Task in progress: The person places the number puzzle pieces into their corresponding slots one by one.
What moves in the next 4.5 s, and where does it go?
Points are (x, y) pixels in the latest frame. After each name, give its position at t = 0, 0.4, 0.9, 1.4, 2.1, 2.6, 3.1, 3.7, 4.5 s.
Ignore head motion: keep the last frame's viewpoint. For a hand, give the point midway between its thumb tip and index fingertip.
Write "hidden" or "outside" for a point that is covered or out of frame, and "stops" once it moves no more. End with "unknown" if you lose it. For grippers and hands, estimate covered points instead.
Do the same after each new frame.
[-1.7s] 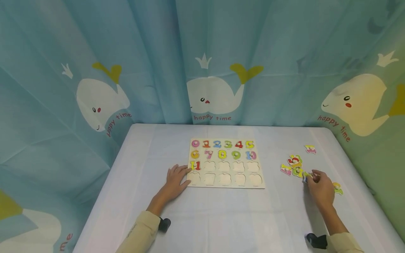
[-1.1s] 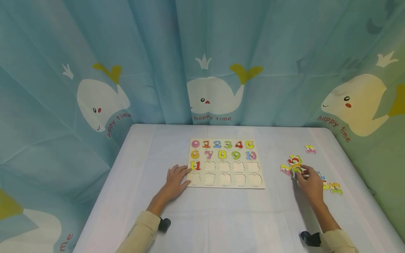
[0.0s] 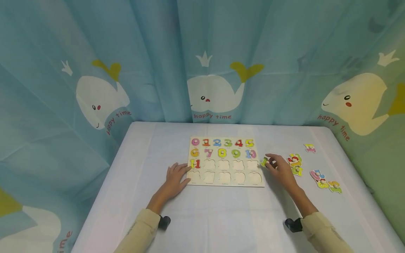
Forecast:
green and blue number 12 puzzle piece: (266, 163) (256, 164) (245, 165) (239, 166) (229, 165) (220, 165) (214, 165) (209, 164) (209, 164)
right hand: (267, 160) (256, 160) (244, 164) (238, 164) (228, 163) (219, 162) (213, 161) (207, 161) (209, 161)

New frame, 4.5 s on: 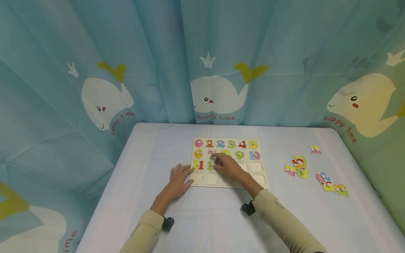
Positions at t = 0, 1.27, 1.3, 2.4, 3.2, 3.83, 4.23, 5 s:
right hand: (212, 162) (251, 160) (252, 160) (276, 160) (300, 157) (306, 161) (306, 159) (304, 156)

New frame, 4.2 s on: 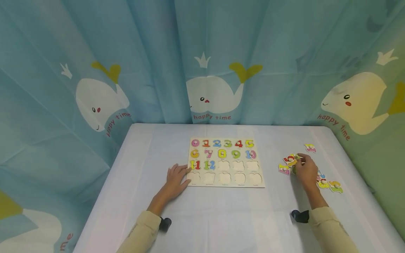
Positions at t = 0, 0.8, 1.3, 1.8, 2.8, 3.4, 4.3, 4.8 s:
yellow and green number 13 puzzle piece: (297, 157) (297, 157) (305, 156) (299, 154) (270, 157) (257, 162) (246, 165) (240, 166)
right hand: (301, 157) (299, 154) (312, 154) (303, 151) (272, 153) (259, 158) (247, 161) (240, 163)

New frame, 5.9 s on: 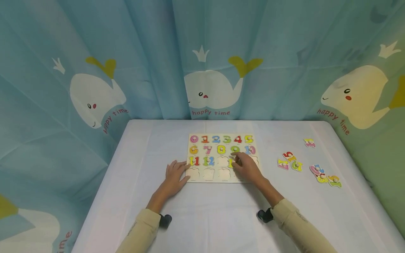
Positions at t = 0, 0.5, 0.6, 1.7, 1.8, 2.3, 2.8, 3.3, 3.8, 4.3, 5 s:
yellow and green number 13 puzzle piece: (233, 162) (228, 161) (227, 161) (223, 161) stops
right hand: (232, 160) (228, 158) (226, 158) (222, 158) (222, 158) (221, 158) (221, 158) (232, 157) (247, 155) (261, 152) (291, 145)

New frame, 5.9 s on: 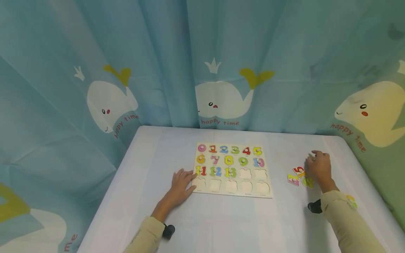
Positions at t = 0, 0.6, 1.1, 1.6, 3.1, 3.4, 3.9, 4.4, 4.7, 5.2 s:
pink and yellow number 14 puzzle piece: hidden hidden hidden (319, 154) (314, 159) (305, 158) (295, 159) (289, 160) (286, 160) (283, 161)
right hand: (312, 156) (312, 154) (315, 153) (321, 155) (319, 156) (310, 154) (298, 155) (292, 157) (289, 157) (285, 157)

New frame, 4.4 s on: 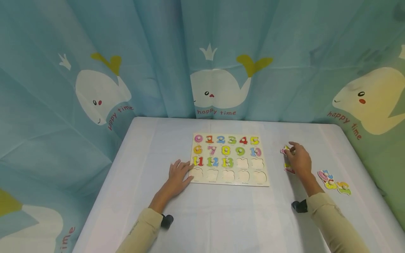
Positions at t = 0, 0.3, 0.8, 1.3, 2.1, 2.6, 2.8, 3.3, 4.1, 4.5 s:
pink and yellow number 14 puzzle piece: (286, 150) (283, 150) (280, 151) (270, 153) (257, 159) (248, 162) (245, 163) (242, 163) stops
right hand: (289, 147) (286, 147) (282, 148) (272, 149) (258, 153) (249, 154) (246, 153) (241, 154) (238, 155) (238, 157)

